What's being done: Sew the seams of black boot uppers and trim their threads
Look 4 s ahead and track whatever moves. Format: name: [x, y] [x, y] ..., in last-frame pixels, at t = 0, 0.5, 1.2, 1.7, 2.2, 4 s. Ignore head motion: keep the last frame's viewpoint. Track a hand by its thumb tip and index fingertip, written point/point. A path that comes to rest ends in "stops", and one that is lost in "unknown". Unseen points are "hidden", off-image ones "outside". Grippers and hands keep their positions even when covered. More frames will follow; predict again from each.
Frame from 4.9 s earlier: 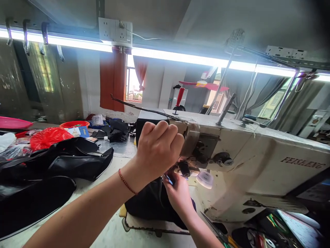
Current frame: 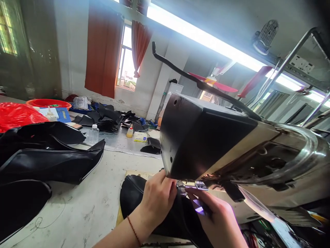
black boot upper: [170, 215] [172, 216] [171, 217] [171, 219] [173, 220] [184, 212]
metal thread snips: [200, 206] [196, 200] [187, 197] [188, 197] [197, 213] hidden
left hand: [173, 180]/[176, 186] [174, 180]/[176, 186] [172, 183]/[178, 184] [171, 185]/[179, 184] [173, 183]/[179, 181] [190, 239]/outside
right hand: [196, 201]/[185, 191] [197, 197]/[184, 188] [190, 193]/[179, 185] [193, 197]/[183, 188] [194, 201]/[187, 200] unknown

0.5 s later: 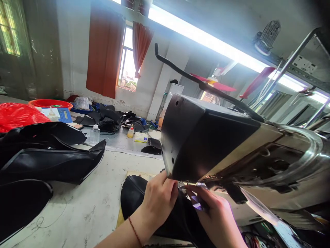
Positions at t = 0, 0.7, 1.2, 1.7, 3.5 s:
black boot upper: [173, 217] [172, 218] [172, 220] [175, 221] [185, 213]
metal thread snips: [197, 202] [189, 198] [190, 198] [199, 215] hidden
left hand: [176, 181]/[177, 187] [173, 184]/[179, 185] [172, 186]/[180, 185] [174, 184]/[180, 182] [191, 240]/outside
right hand: [198, 199]/[185, 189] [191, 194]/[180, 186] [195, 199]/[184, 189] [195, 203]/[189, 201] unknown

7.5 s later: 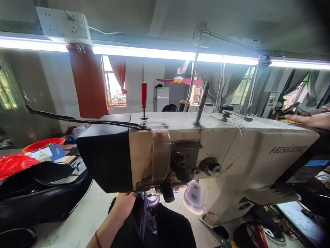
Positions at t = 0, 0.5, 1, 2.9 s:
black boot upper: [152, 224] [154, 223] [148, 232] [145, 223]
left hand: [141, 186]/[144, 183] [140, 189]/[142, 188] [145, 203]/[143, 186] [146, 199]/[145, 192]

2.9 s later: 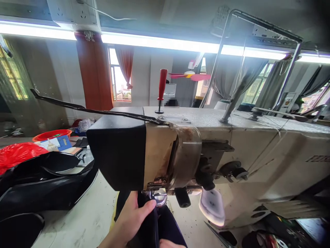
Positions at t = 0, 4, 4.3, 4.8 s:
black boot upper: [152, 224] [152, 217] [151, 217] [152, 225]
left hand: [154, 199]/[152, 191] [146, 207]/[141, 189] [143, 206]/[139, 190] [142, 231]/[148, 205]

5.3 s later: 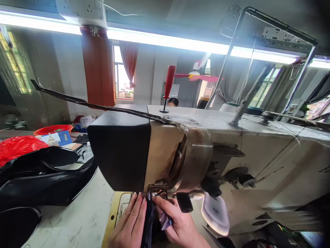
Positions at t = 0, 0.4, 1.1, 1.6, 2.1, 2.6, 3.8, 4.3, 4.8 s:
black boot upper: [150, 224] [149, 223] [148, 219] [147, 215] [150, 220] [150, 221] [166, 224] [167, 221] [153, 222]
metal thread snips: [167, 221] [167, 231] [169, 222] [167, 217] [166, 219] [167, 223] hidden hidden outside
left hand: [138, 222]/[147, 201] [136, 220]/[149, 200] [134, 218]/[146, 207] [142, 218]/[151, 216] [141, 207]/[151, 205] [140, 206]/[149, 206] [144, 200]/[151, 204] [145, 201]/[152, 205] [139, 194]/[140, 193]
right hand: [160, 210]/[151, 198] [163, 218]/[152, 207] [162, 213]/[151, 205] [160, 211]/[151, 205] [160, 210]/[152, 205] [162, 214]/[152, 208] unknown

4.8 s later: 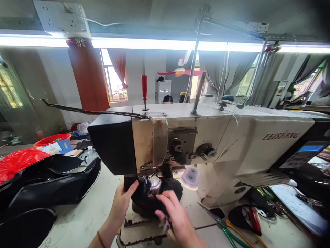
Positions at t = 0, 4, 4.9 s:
black boot upper: [152, 200] [154, 210] [157, 202]
left hand: [138, 180]/[140, 181] [151, 214]/[149, 206] [151, 195]/[150, 195]

